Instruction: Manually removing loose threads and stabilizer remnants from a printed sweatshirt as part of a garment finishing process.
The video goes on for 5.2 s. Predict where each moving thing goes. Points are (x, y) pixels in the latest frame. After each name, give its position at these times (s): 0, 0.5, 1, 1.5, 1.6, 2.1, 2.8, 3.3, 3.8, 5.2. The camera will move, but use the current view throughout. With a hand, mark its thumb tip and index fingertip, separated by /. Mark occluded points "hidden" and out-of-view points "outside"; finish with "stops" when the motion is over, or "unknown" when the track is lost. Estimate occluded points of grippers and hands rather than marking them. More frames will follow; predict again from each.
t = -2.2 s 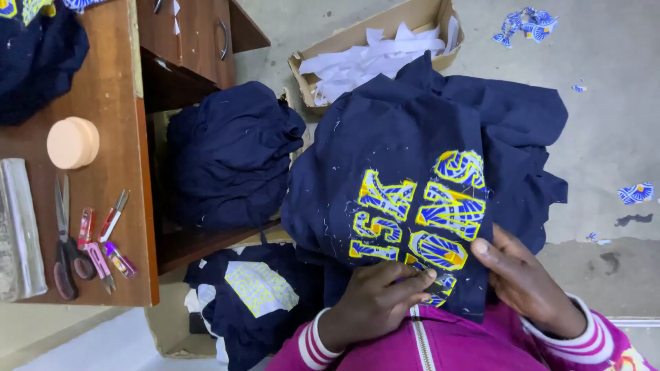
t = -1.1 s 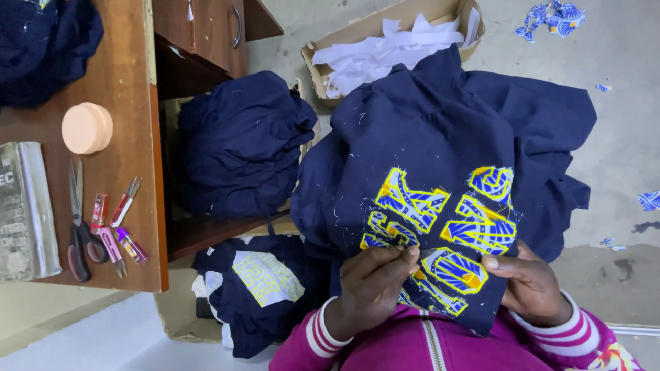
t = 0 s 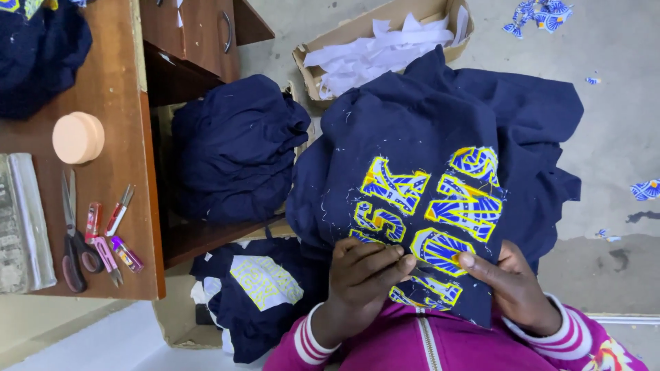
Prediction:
small purple thread snips: (420, 266) (415, 276) (418, 272) (411, 270) (411, 270) (416, 271) (356, 263) (395, 277) (401, 290) (402, 293)
left hand: (407, 266)/(413, 263) (431, 281)/(439, 276) (424, 274)/(444, 277) (416, 273)/(423, 269) (413, 271)/(421, 265) (417, 277)/(421, 269) (373, 267)/(375, 258) (396, 277)/(394, 267) (399, 292)/(400, 283) (399, 291)/(400, 284)
right hand: (460, 256)/(437, 239) (452, 261)/(440, 245) (452, 260)/(439, 247) (459, 257)/(439, 244) (459, 259)/(436, 243) (458, 257)/(435, 244) (468, 292)/(464, 256) (463, 250)/(443, 235) (468, 245)/(444, 226) (476, 290)/(470, 257)

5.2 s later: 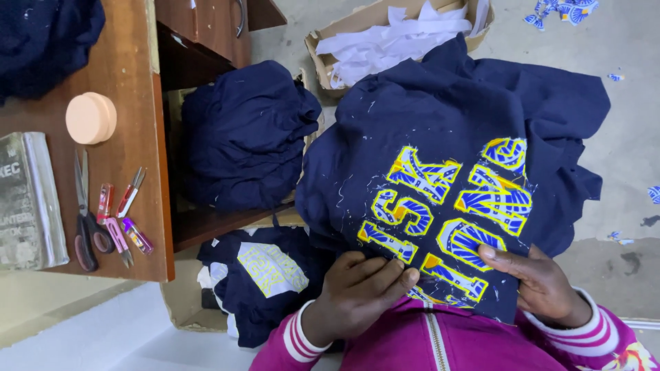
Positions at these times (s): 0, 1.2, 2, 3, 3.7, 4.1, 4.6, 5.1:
small purple thread snips: (414, 284) (418, 275) (419, 269) (425, 271) (423, 272) (422, 276) (425, 265) (431, 246)
left hand: (411, 282)/(413, 275) (407, 276)/(417, 274) (409, 274)/(420, 269) (420, 279)/(431, 273) (409, 273)/(422, 267) (410, 277)/(417, 273) (407, 269)/(419, 262) (425, 255)/(425, 237)
right hand: (488, 285)/(484, 252) (487, 285)/(482, 252) (491, 284)/(482, 252) (490, 283)/(482, 250) (483, 256)/(457, 229) (483, 289)/(477, 262) (473, 266)/(447, 233) (447, 283)/(428, 248)

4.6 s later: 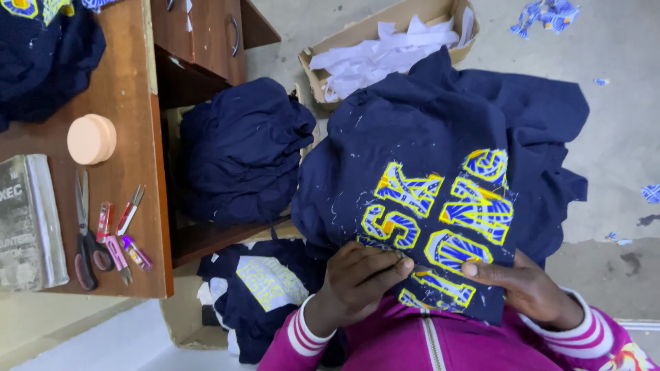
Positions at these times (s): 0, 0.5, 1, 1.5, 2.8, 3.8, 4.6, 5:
small purple thread snips: (416, 268) (420, 249) (413, 252) (417, 250) (442, 243) (440, 240) (432, 241) (429, 244)
left hand: (398, 272)/(409, 266) (416, 259)/(414, 241) (403, 262)/(406, 246) (405, 254)/(412, 245) (421, 241)/(443, 240) (431, 246)/(437, 235) (417, 243)/(429, 236) (415, 245)/(422, 237)
right hand: (465, 268)/(440, 237) (440, 286)/(421, 253) (460, 257)/(435, 241) (458, 262)/(434, 248) (476, 250)/(478, 264) (477, 254)/(494, 272) (480, 257)/(479, 269) (481, 258)/(457, 249)

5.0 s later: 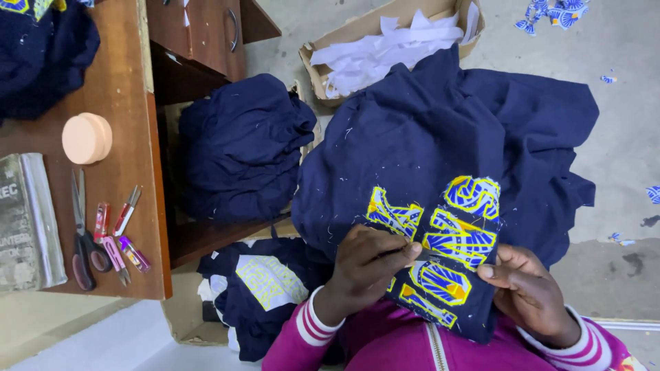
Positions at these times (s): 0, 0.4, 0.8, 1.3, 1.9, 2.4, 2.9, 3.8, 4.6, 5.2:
small purple thread snips: (424, 255) (424, 253) (427, 252) (418, 269) (422, 267) (422, 265) (416, 264) (425, 255) (412, 233) (413, 233)
left hand: (410, 255)/(417, 248) (406, 255)/(419, 249) (406, 254)/(421, 247) (419, 280)/(406, 262) (422, 277)/(413, 268) (421, 273)/(412, 264) (408, 269)/(413, 259) (401, 249)/(422, 250) (407, 238)/(412, 228) (407, 235)/(421, 233)
right hand: (478, 269)/(453, 258) (478, 271)/(449, 250) (480, 271)/(449, 249) (482, 273)/(459, 249) (480, 273)/(453, 252) (479, 274)/(455, 252) (479, 277)/(451, 252) (473, 278)/(443, 253) (467, 240)/(446, 222) (468, 247)/(448, 230)

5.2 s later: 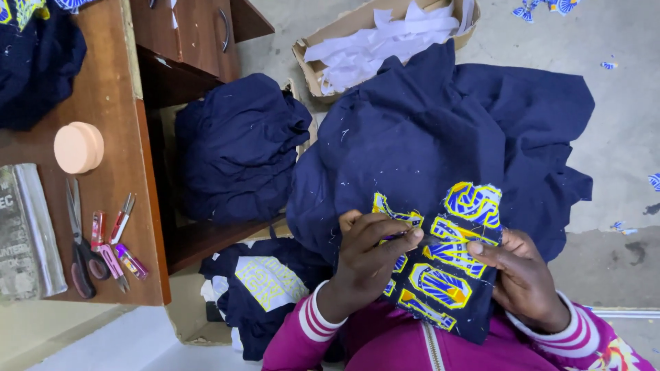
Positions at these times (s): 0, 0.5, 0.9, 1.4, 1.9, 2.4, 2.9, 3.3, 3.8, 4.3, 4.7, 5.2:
left hand: (405, 238)/(419, 236) (412, 246)/(419, 236) (411, 248)/(421, 238) (410, 247)/(420, 236) (407, 248)/(425, 238) (413, 249)/(433, 240) (415, 250)/(432, 241) (410, 249)/(423, 240) (409, 251)/(426, 239) (413, 249)/(426, 238) (415, 253)/(435, 242) (415, 255)/(420, 240)
right hand: (468, 248)/(447, 231) (463, 252)/(448, 237) (464, 253)/(449, 240) (462, 254)/(447, 241) (462, 256)/(448, 243) (463, 256)/(448, 245) (464, 255)/(449, 244) (464, 256)/(450, 245) (465, 256)/(450, 246) (467, 256)/(455, 246) (465, 255)/(452, 247) (468, 256)/(452, 242)

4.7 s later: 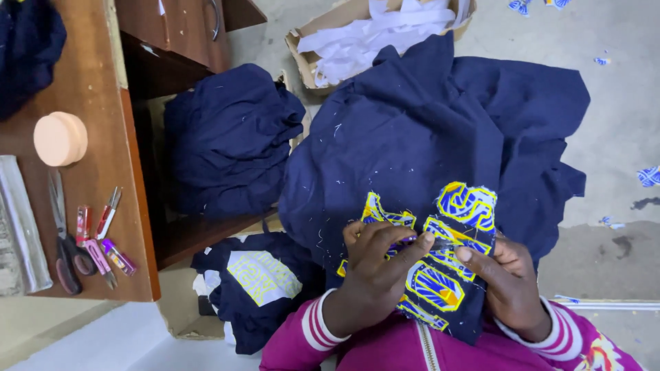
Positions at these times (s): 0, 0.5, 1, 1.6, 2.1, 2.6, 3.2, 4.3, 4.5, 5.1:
small purple thread snips: (415, 240) (406, 245) (423, 246) (429, 248) (413, 246) (415, 228) (414, 234) (407, 235) (408, 235) (412, 238)
left hand: (410, 249)/(430, 238) (410, 251)/(415, 237) (419, 256)/(415, 247) (430, 258)/(419, 253) (407, 260)/(407, 248) (397, 233)/(419, 227) (395, 232)/(418, 232) (404, 237)/(423, 234) (402, 239)/(423, 234) (413, 249)/(425, 233)
right hand: (460, 252)/(447, 243) (463, 252)/(447, 238) (462, 252)/(448, 240) (462, 249)/(452, 238) (458, 253)/(444, 238) (454, 255)/(441, 239) (455, 256)/(442, 240) (451, 257)/(440, 248) (452, 258)/(441, 247) (479, 244)/(449, 235)

